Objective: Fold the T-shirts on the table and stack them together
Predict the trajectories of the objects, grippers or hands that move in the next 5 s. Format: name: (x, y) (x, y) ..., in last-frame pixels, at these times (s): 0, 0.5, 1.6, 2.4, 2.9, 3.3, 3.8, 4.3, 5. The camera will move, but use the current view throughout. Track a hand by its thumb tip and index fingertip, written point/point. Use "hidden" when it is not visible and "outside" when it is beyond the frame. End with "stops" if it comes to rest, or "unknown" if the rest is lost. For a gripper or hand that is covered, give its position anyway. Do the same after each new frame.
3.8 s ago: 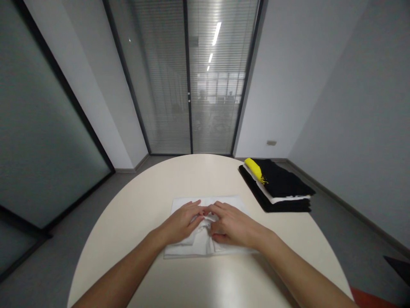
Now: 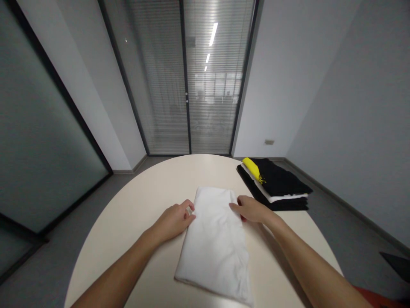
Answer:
white T-shirt: (214, 236) (220, 231) (221, 231) (233, 200) (266, 164) (275, 176) (268, 178) (273, 175) (276, 177)
left hand: (194, 216)/(194, 213) (206, 239)/(211, 212) (207, 235)/(208, 207) (197, 213)/(197, 200) (192, 210)/(195, 203) (192, 211)/(195, 203) (192, 211)/(195, 203) (192, 211)/(196, 203) (196, 209)/(198, 202)
right hand: (230, 203)/(238, 212) (223, 194)/(225, 184) (227, 203)/(234, 208) (233, 174)/(237, 172) (261, 138)/(267, 135) (275, 163)/(281, 164) (259, 164)/(262, 162) (244, 163)/(246, 160) (211, 194)/(214, 186)

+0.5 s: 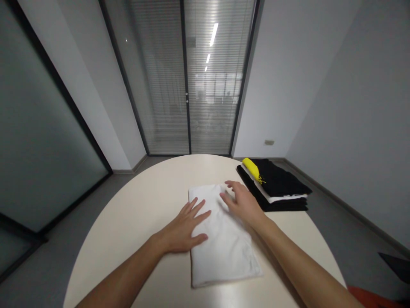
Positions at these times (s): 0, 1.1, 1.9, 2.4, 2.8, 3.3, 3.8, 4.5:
white T-shirt: (219, 231) (220, 231) (233, 201) (265, 164) (275, 177) (268, 178) (273, 175) (276, 177)
left hand: (206, 239)/(210, 212) (206, 235)/(208, 207) (197, 213)/(197, 200) (192, 210)/(195, 203) (192, 211)/(195, 203) (192, 211)/(194, 203) (192, 211)/(195, 203) (195, 210)/(197, 202)
right hand: (222, 194)/(225, 184) (227, 204)/(234, 208) (233, 175)/(236, 172) (261, 138)/(266, 135) (275, 163)/(280, 164) (259, 165)/(262, 163) (243, 164)/(246, 160) (210, 194)/(214, 186)

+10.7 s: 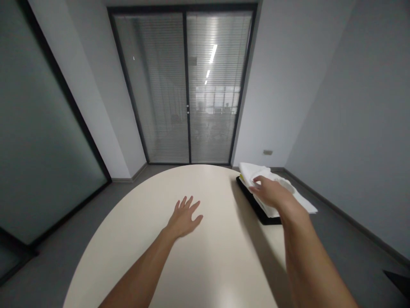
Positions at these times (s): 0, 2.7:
white T-shirt: (275, 185) (176, 235)
left hand: (201, 217)/(199, 203) (162, 279)/(164, 244)
right hand: (252, 187)/(253, 182) (277, 188)/(280, 197)

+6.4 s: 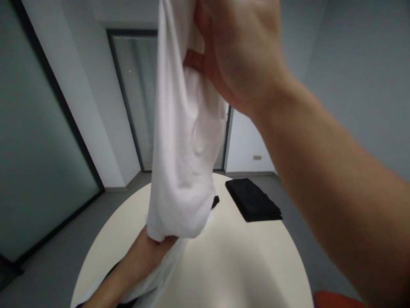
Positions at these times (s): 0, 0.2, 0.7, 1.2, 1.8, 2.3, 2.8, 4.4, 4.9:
white T-shirt: (183, 145) (175, 167) (175, 226) (173, 228) (173, 228) (173, 228) (173, 228) hidden hidden
plain black T-shirt: (252, 198) (252, 198) (252, 198) (247, 196) (248, 131) (216, 172) (153, 216) (134, 244) (134, 244)
left hand: (181, 232)/(179, 226) (138, 256)/(146, 247) (139, 255)/(138, 230) unknown

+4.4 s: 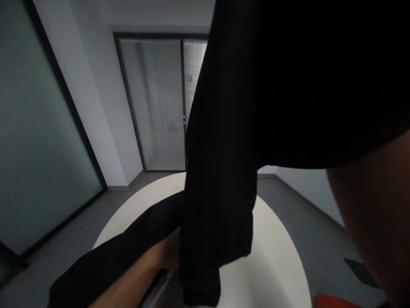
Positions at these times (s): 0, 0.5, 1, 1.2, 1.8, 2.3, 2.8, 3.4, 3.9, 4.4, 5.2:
white T-shirt: hidden hidden hidden hidden (129, 260) (137, 232) (132, 238) stops
plain black T-shirt: hidden hidden (164, 236) (162, 232) (144, 197) (141, 186) (139, 184) (134, 198) stops

